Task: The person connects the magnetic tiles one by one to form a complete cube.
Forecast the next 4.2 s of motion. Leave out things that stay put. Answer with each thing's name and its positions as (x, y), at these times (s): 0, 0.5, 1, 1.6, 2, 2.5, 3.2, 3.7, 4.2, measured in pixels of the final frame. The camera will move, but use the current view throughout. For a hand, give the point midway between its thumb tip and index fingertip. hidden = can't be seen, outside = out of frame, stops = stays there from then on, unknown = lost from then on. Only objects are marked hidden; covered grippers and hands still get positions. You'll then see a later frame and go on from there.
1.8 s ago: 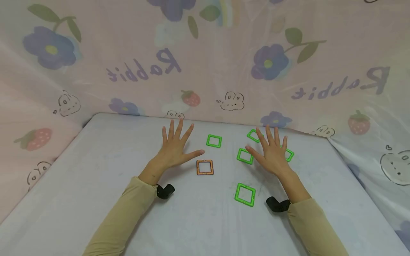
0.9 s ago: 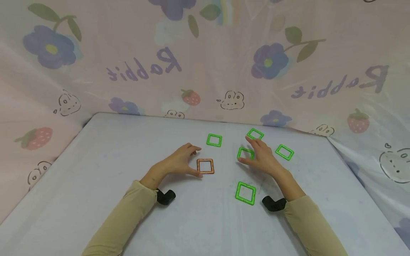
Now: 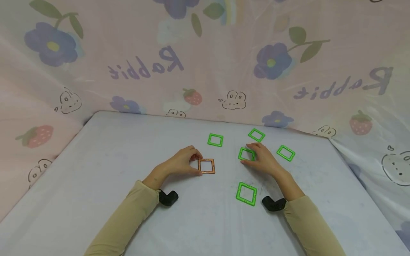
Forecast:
green square magnetic tile: (247, 155) (246, 155) (245, 157) (239, 157) (232, 156) (228, 155) (224, 158) (222, 158) (221, 158)
right hand: (247, 154) (247, 155) (246, 157) (238, 156) (232, 152) (229, 153) (226, 155) (224, 157) (223, 156)

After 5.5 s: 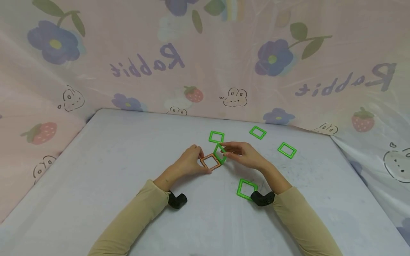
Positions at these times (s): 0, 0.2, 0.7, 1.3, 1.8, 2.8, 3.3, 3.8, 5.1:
left hand: (208, 167) (208, 168) (209, 168) (209, 168) (211, 153) stops
right hand: (224, 150) (225, 150) (225, 149) (223, 147) (223, 147) (225, 134) (222, 131) (217, 134) (223, 137)

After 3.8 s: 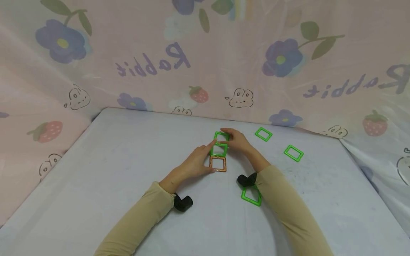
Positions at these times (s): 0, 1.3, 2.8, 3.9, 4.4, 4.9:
green square magnetic tile: (222, 138) (227, 139) (233, 155) (230, 160) stops
right hand: (222, 135) (228, 138) (234, 153) (231, 157) stops

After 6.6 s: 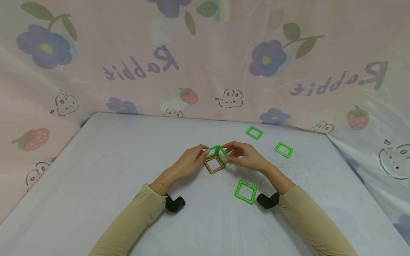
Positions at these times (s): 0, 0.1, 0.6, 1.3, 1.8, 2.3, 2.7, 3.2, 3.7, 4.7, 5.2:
green square magnetic tile: (223, 156) (222, 155) (221, 153) (218, 151) stops
right hand: (225, 155) (226, 155) (227, 152) (226, 150) (225, 149) (225, 151) (226, 152) (227, 159) (230, 166) (238, 176) (241, 187)

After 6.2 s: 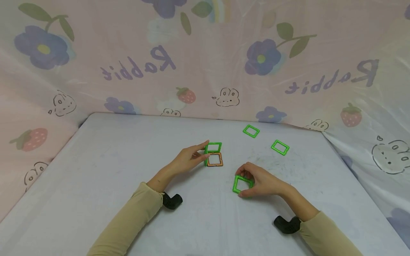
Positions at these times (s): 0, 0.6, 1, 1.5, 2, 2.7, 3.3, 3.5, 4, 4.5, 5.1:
green square magnetic tile: (243, 186) (237, 168) (233, 163) (229, 157) (227, 154) (225, 153) (224, 153) (223, 153) (223, 153) (222, 151) (220, 149)
right hand: (240, 186) (235, 168) (235, 161) (233, 157) (231, 153) (228, 153) (225, 153) (225, 153) (226, 150) stops

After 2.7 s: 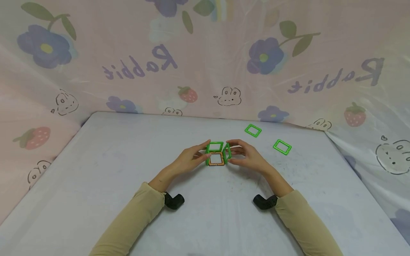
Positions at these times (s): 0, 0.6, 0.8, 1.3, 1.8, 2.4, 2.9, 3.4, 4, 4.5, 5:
green square magnetic tile: hidden (208, 153) (208, 153) (208, 154) (207, 155) (208, 157) (209, 157) (213, 159) (217, 159) stops
green square magnetic tile: (227, 153) (225, 153) (225, 153) (225, 153) (223, 150) (222, 148) (221, 147) (220, 146) (217, 144) stops

